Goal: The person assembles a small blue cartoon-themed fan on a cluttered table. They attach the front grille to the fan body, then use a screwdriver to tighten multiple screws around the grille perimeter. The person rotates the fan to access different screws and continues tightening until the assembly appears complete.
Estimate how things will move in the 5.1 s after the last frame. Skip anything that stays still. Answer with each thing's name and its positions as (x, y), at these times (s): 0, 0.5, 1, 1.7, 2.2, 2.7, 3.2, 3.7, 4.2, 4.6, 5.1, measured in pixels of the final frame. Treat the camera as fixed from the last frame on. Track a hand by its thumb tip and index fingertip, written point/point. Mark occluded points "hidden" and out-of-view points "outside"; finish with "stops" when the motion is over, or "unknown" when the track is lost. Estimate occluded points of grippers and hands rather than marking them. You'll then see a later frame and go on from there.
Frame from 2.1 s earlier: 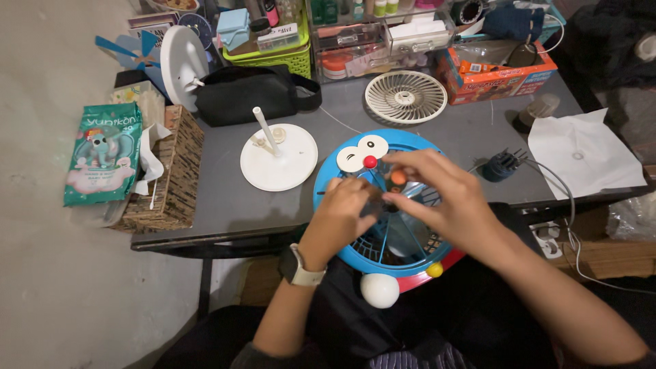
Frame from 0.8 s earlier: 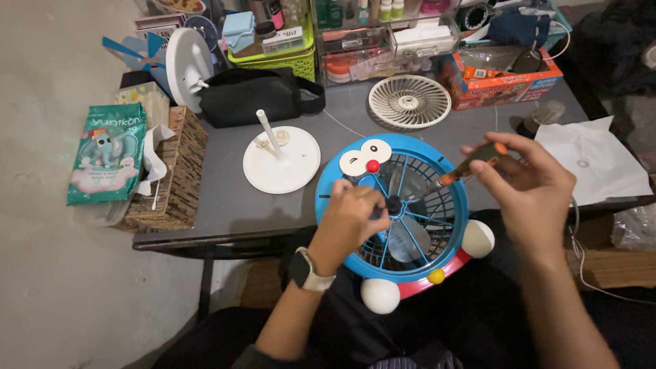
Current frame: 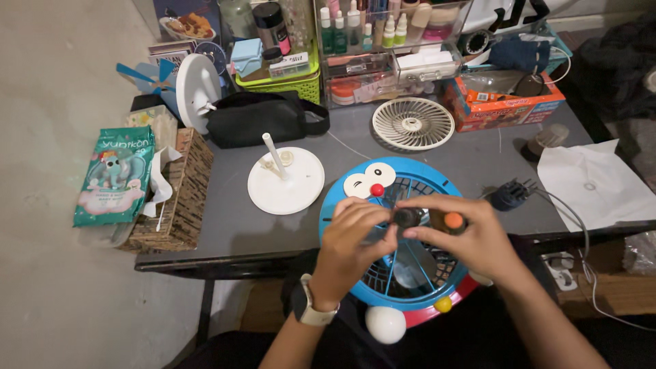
green and orange screwdriver: (447, 221) (441, 221) (446, 223) (455, 218) (513, 209) (502, 197) (500, 197) (501, 189) (521, 168) (494, 120) (507, 102)
small black plastic knob: (406, 217) (405, 211) (402, 206) (414, 201) (493, 162) (472, 160) (473, 159) (474, 149) (491, 126) (469, 133) (463, 138)
tiny metal screw: hidden hidden hidden (389, 215) hidden hidden hidden hidden (253, 173) stops
left hand: (398, 229)/(389, 217) (400, 225)/(392, 212) (398, 223)/(404, 212) (383, 213)/(389, 212) (290, 183)/(287, 182) (303, 173)/(303, 175) (301, 182)/(301, 181) (259, 180)/(256, 179) (250, 173)/(248, 166) (250, 155)/(239, 147) (328, 190)/(324, 174)
right hand: (410, 237)/(404, 207) (413, 232)/(412, 207) (404, 222)/(407, 198) (426, 208)/(410, 204) (506, 167)/(477, 171) (485, 163)/(466, 166) (484, 162)/(463, 168) (486, 153)/(466, 156) (502, 130)/(483, 130) (465, 129)/(466, 126) (452, 133)/(466, 126)

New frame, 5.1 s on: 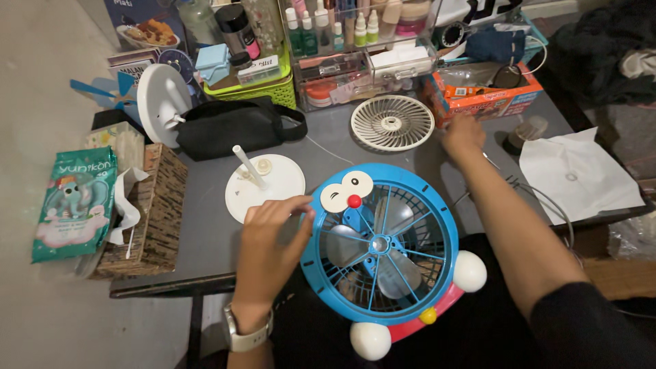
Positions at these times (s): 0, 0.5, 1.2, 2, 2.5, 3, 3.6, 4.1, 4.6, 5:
blue cartoon cat fan: (380, 247) (380, 247) (380, 247) (380, 247) (380, 247) (380, 247) (380, 247) (384, 250) (394, 236) (434, 202)
green and orange screwdriver: (497, 101) (506, 84) (488, 155) (494, 160) stops
small black plastic knob: (454, 138) (449, 141) (449, 141) (331, 196) (260, 217) (249, 195) stops
left hand: (314, 215)/(309, 198) (315, 214)/(310, 198) (305, 219)/(303, 202) (299, 235)/(279, 196) (265, 234)/(259, 206) (255, 204)/(242, 197) (299, 209)/(287, 199) (316, 224)/(294, 226) (345, 236)/(315, 228) (404, 184)/(399, 164)
right hand: (443, 132)/(456, 124) (460, 119)/(500, 86) (476, 163)/(477, 143) (339, 205)/(318, 147) (260, 231)/(222, 182) (357, 189)/(343, 125) (438, 220)/(435, 198) (438, 229)/(446, 200) (448, 204)/(447, 183) (444, 172)/(428, 167)

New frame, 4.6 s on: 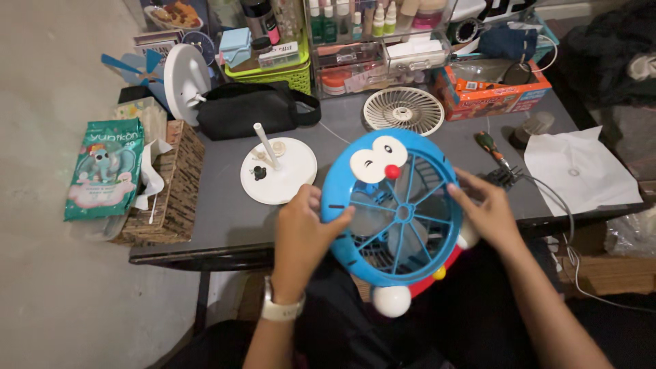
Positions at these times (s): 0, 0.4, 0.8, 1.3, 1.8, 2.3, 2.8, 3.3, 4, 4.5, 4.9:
blue cartoon cat fan: (398, 212) (437, 186) (432, 185) (382, 171) (355, 162) (354, 188) (346, 182) (347, 181) (372, 202) (429, 207) (473, 182)
green and orange screwdriver: (495, 154) (495, 154) (495, 154) (495, 154) (495, 154) (495, 154) (489, 141) (490, 148) stops
dark blue screwdriver bit holder: (499, 179) (499, 179) (499, 179) (499, 179) (499, 179) (517, 163) (466, 131) stops
left hand: (352, 208)/(324, 201) (411, 153)/(407, 135) (353, 126)/(370, 116) (336, 192)/(326, 173) (308, 198)/(303, 187) (308, 215)/(292, 186) (300, 216)/(289, 188) (287, 222)/(281, 208) (348, 251)/(294, 204) (494, 282)/(387, 240) (345, 209)/(329, 149)
right hand: (450, 189)/(451, 171) (448, 159)/(433, 155) (442, 150)/(428, 148) (443, 151)/(449, 136) (512, 192)/(537, 152) (501, 175)/(520, 163) (482, 158)/(496, 141) (489, 220)/(483, 203) (403, 294)/(414, 243) (428, 221)/(460, 188) (571, 157)/(534, 123)

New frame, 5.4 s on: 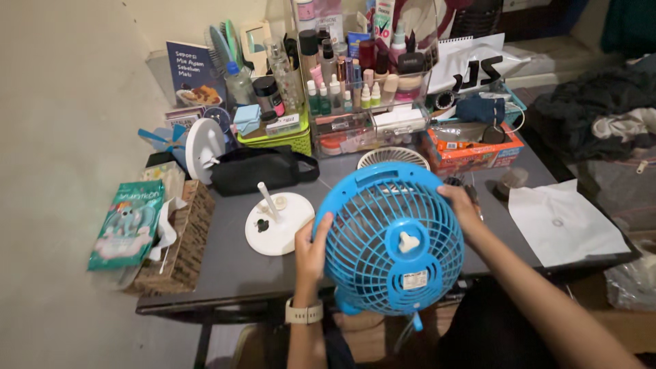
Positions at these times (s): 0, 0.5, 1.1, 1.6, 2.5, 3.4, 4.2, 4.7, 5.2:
blue cartoon cat fan: (390, 241) (395, 262) (393, 257) (389, 250) (389, 253) (385, 241) (387, 256) (391, 258) (389, 253)
green and orange screwdriver: (473, 195) (473, 195) (478, 207) (507, 177) (431, 217) (417, 213) (418, 198) (398, 205) (410, 197)
left hand: (329, 218)/(338, 223) (341, 231)/(347, 236) (373, 207)/(360, 217) (366, 205)/(359, 210) (368, 204)/(356, 214) (377, 206)/(375, 182) (398, 214)/(414, 198) (403, 217)/(414, 205) (405, 209)/(411, 195)
right hand: (442, 190)/(431, 192) (446, 216)/(431, 210) (478, 204)/(491, 199) (491, 182)/(515, 159) (421, 226)/(428, 204) (416, 230)/(415, 212) (403, 207)/(425, 200) (430, 225)/(401, 206) (415, 212)/(419, 204)

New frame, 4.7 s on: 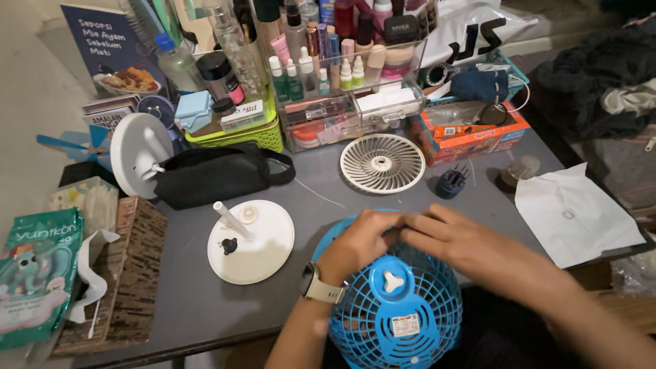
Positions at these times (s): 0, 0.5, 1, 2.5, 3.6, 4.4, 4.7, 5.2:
green and orange screwdriver: (398, 232) (411, 219) (417, 224) (411, 210) (417, 218) (417, 223) (414, 223) (428, 218)
left hand: (400, 235)/(413, 220) (404, 229)/(411, 212) (406, 233)/(410, 215) (402, 225)/(408, 210) (404, 233)/(414, 206) (404, 239)/(411, 220) (404, 235)/(398, 219) (382, 221)/(392, 208)
right hand: (440, 256)/(401, 233) (419, 238)/(424, 227) (428, 248)/(415, 215) (431, 250)/(412, 217) (445, 257)/(412, 229) (437, 265)/(413, 229) (434, 257)/(416, 227) (431, 222)/(433, 205)

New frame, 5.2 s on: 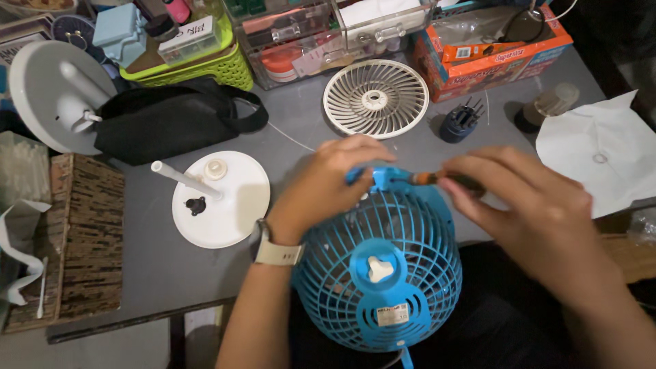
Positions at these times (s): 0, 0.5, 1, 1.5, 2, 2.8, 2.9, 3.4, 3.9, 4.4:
green and orange screwdriver: (441, 179) (543, 178) (448, 188) (410, 196) (410, 176) (424, 173) (432, 168) (416, 179) (418, 181) (425, 177)
left hand: (377, 177)/(391, 158) (376, 177)/(384, 168) (377, 177)/(386, 167) (377, 175)/(384, 168) (395, 192)/(406, 170) (399, 186)/(398, 163) (407, 186)/(402, 162) (399, 194)/(408, 173) (377, 183)/(414, 151) (413, 196)/(405, 170)
right hand: (444, 184)/(450, 162) (575, 183)/(586, 153) (461, 201)/(484, 172) (425, 241)/(411, 211) (418, 202)/(406, 158) (435, 200)/(419, 157) (429, 193)/(432, 155) (430, 221)/(403, 177) (490, 225)/(407, 182) (429, 204)/(434, 163)

